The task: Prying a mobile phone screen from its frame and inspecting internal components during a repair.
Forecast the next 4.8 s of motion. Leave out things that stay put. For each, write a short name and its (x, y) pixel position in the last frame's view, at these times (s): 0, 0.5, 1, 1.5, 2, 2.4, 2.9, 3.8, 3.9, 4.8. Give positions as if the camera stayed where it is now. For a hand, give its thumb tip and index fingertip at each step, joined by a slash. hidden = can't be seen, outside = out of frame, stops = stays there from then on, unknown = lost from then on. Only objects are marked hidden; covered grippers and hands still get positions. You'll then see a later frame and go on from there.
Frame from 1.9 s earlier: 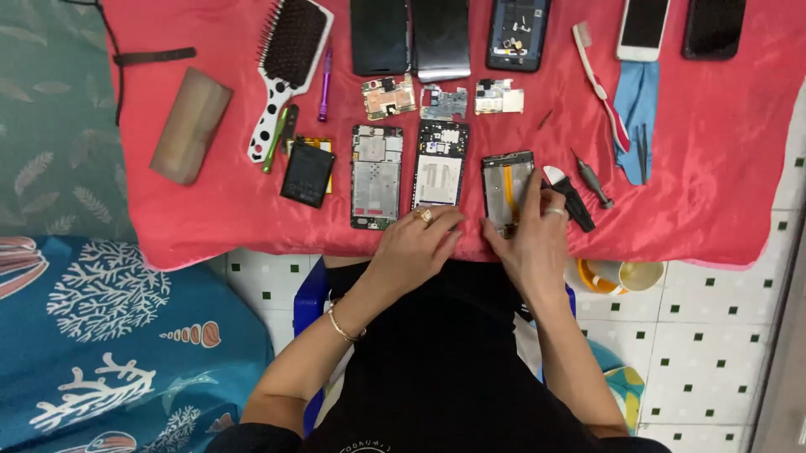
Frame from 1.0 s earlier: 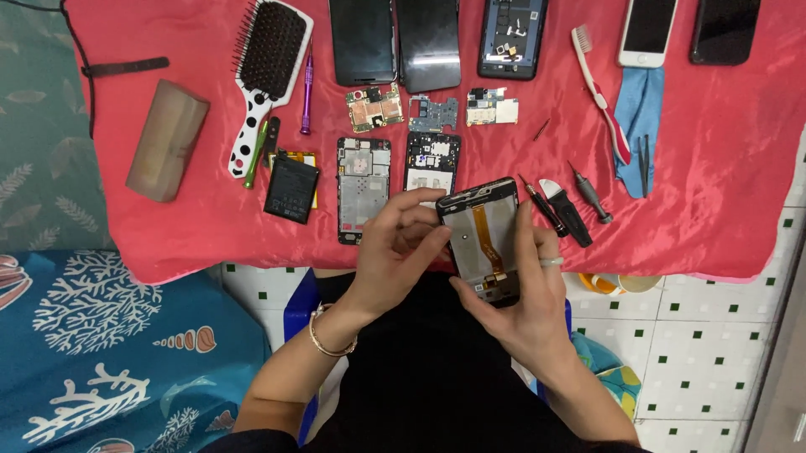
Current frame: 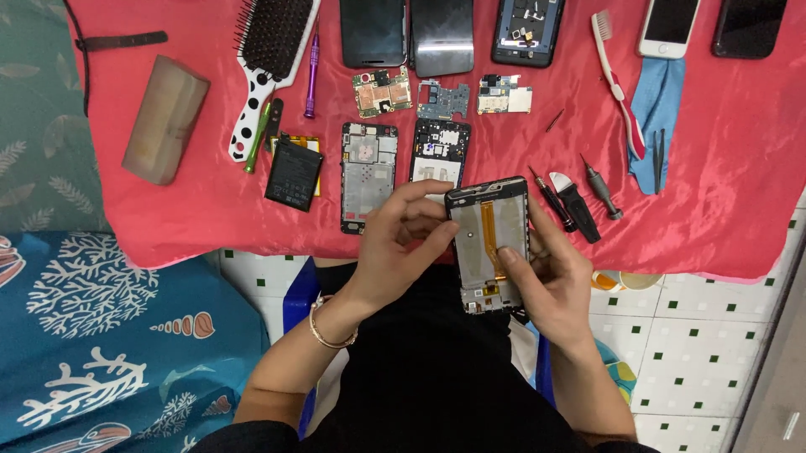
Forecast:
phone screen frame with orange ribbon cable: (491, 245) (508, 239) (518, 226) (525, 222) (513, 212) (518, 209) (533, 225) (557, 247) (564, 255) (579, 272)
left hand: (452, 225)/(447, 187) (502, 206)/(511, 189) (503, 207)/(506, 196) (510, 206)/(521, 197) (500, 203)/(510, 194) (504, 201)/(513, 187) (518, 216)/(514, 196) (552, 252)/(536, 241) (561, 259)/(543, 248) (590, 286)/(576, 270)
right hand: (505, 252)/(533, 193) (513, 244)/(530, 199) (528, 243)/(528, 209) (542, 239)/(534, 206) (541, 237)/(522, 206) (542, 233)/(527, 202) (536, 231)/(548, 221) (538, 239)/(556, 238) (539, 238)/(554, 239) (544, 265)/(555, 249)

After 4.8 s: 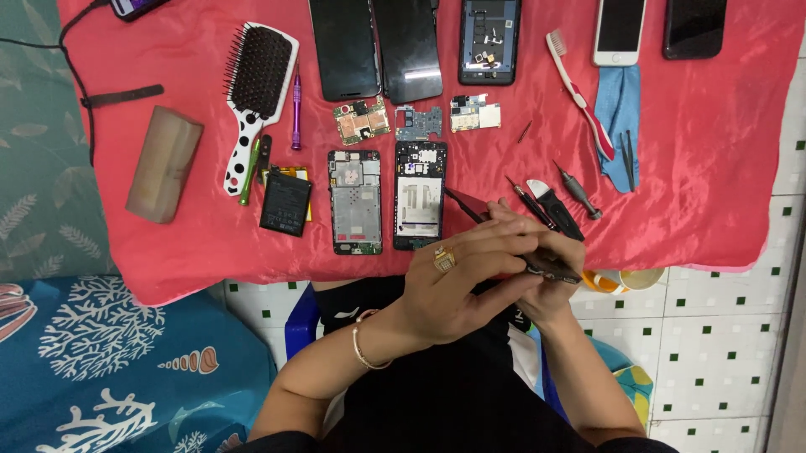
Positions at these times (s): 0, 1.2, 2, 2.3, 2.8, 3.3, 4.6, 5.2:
phone screen frame with orange ribbon cable: (542, 264) (485, 230) (487, 228) (487, 228) (486, 231) (487, 236) (480, 234) (475, 232)
black-handled flat metal pry tool: (554, 209) (554, 209) (552, 218) (559, 207) (551, 209) (553, 211) (544, 208) (534, 207)
slim black precision screwdriver: (531, 205) hidden (528, 195) (553, 190) stops
left hand: (546, 274)/(530, 260) (497, 196)/(495, 182) (505, 187)/(508, 173) (504, 189)/(513, 172) (506, 191)/(513, 176) (504, 198)/(510, 182) (506, 195)/(506, 180) (474, 196)/(477, 179)
right hand: (513, 262)/(524, 247) (521, 215)/(527, 200) (531, 228)/(545, 204) (548, 216)/(557, 191) (547, 221)/(555, 198) (549, 224)/(555, 199) (538, 214)/(538, 191) (531, 210)/(530, 193)

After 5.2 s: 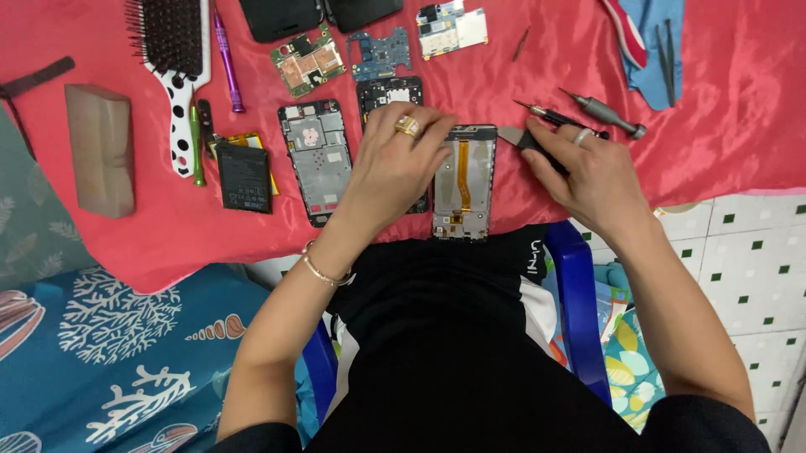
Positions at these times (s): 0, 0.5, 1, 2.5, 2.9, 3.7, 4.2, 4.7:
black-handled flat metal pry tool: (531, 147) (523, 139) (532, 130) (536, 133) (536, 133) (536, 133) (536, 133) hidden
slim black precision screwdriver: (560, 120) (560, 120) (560, 120) (555, 116) (561, 116) (504, 155) (493, 153) (481, 143)
left hand: (451, 144)/(451, 122) (441, 137)/(435, 122) (439, 133)/(434, 118) outside outside (448, 189)/(445, 167) (450, 199)/(447, 174) (450, 200)/(444, 179)
right hand: (528, 152)/(526, 128) (525, 148)/(523, 126) (548, 130)/(553, 110) (556, 124)/(564, 112) (558, 118)/(561, 105) (494, 152)/(490, 134) (479, 148)/(477, 130) (461, 140)/(484, 143)

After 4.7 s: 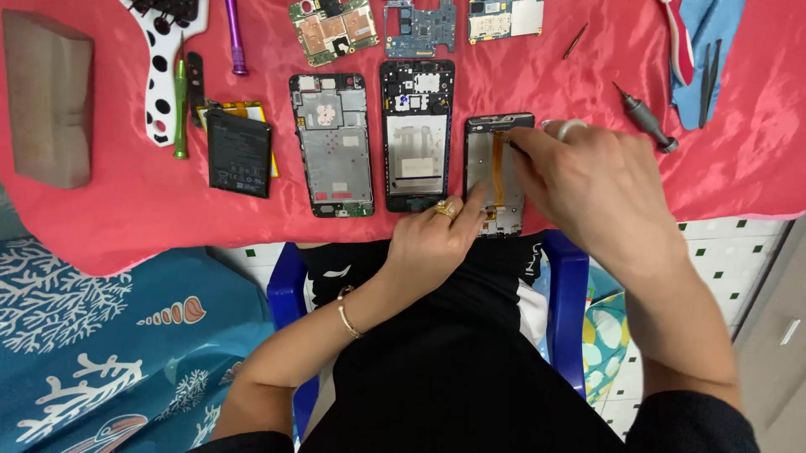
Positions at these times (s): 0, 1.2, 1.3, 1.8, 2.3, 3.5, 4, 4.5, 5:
slim black precision screwdriver: (520, 148) (500, 145) (495, 146) (498, 145) (503, 147) (516, 150) (514, 151) (514, 148) (544, 158)
left hand: (483, 208)/(483, 185) (470, 225)/(477, 189) (456, 226)/(477, 189) (472, 223)/(476, 191) (473, 218)/(475, 198) stops
right hand: (513, 148)/(534, 153) (477, 155)/(538, 162) (498, 150)/(526, 161) (492, 150)/(537, 168) (490, 163)/(515, 147) (508, 164)/(511, 141) (530, 151)/(504, 140) (517, 152)/(539, 164) (533, 165)/(531, 148)

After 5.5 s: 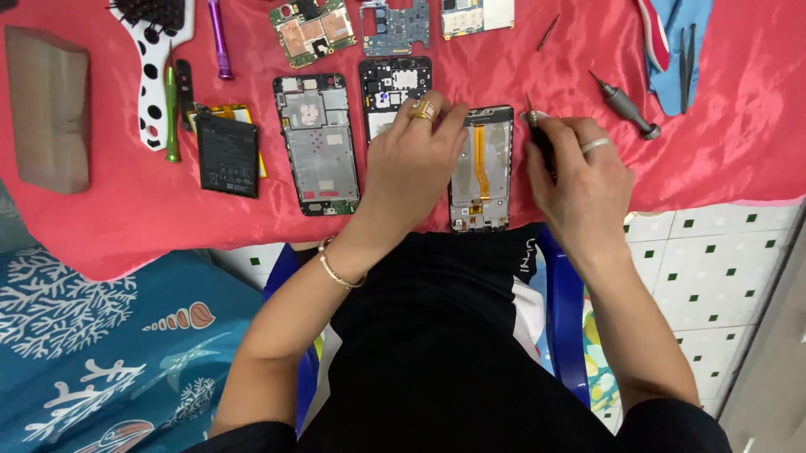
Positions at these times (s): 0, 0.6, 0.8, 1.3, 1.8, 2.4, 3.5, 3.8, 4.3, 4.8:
black-handled flat metal pry tool: hidden (551, 130) (561, 131) (508, 149) (498, 152) (580, 116) hidden hidden hidden hidden
slim black precision screwdriver: (543, 141) (537, 145) (537, 145) (537, 145) (537, 145) (537, 145) (511, 143) (503, 142) (491, 136) (480, 133)
left hand: (461, 123)/(458, 111) (469, 120)/(463, 111) (467, 122)/(462, 110) (464, 124)/(462, 113) (464, 122)/(463, 113) (452, 115)/(461, 121) (472, 176)/(463, 140) (481, 193)/(472, 145) (470, 187)/(466, 130) (479, 196)/(469, 133)
right hand: (531, 145)/(539, 124) (556, 139)/(562, 121) (564, 133)/(563, 120) (502, 143)/(504, 132) (500, 145)/(498, 134) (582, 125)/(598, 101) (501, 149)/(499, 136) (496, 150)/(491, 138) (481, 143)/(490, 130) (472, 143)/(510, 147)

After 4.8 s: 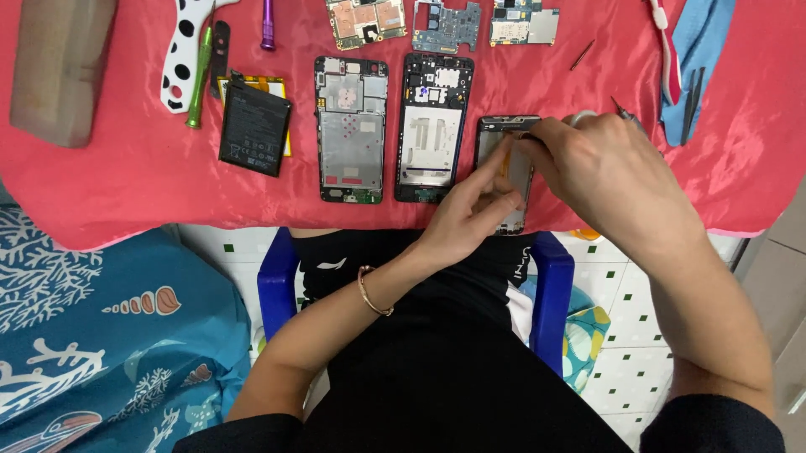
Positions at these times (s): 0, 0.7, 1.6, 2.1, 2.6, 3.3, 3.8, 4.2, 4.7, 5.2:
slim black precision screwdriver: (528, 136) hidden hidden (582, 127) (585, 159) (573, 154) (536, 133) (539, 143) (528, 139) (530, 137)
left hand: (515, 197)/(510, 136) (518, 200)/(515, 138) (516, 199)/(516, 141) (524, 210)/(536, 193) (513, 136)/(514, 126) (514, 134)/(517, 109) (505, 139)/(515, 125) (502, 134)/(511, 127) stops
right hand: (521, 144)/(556, 152) (526, 134)/(551, 153) (520, 131)/(548, 148) (565, 128)/(566, 107) (568, 153)/(566, 138) (554, 147)/(552, 138) (547, 139)/(543, 135) (545, 147)/(555, 151) (525, 140)/(550, 155) (538, 139)/(564, 152)

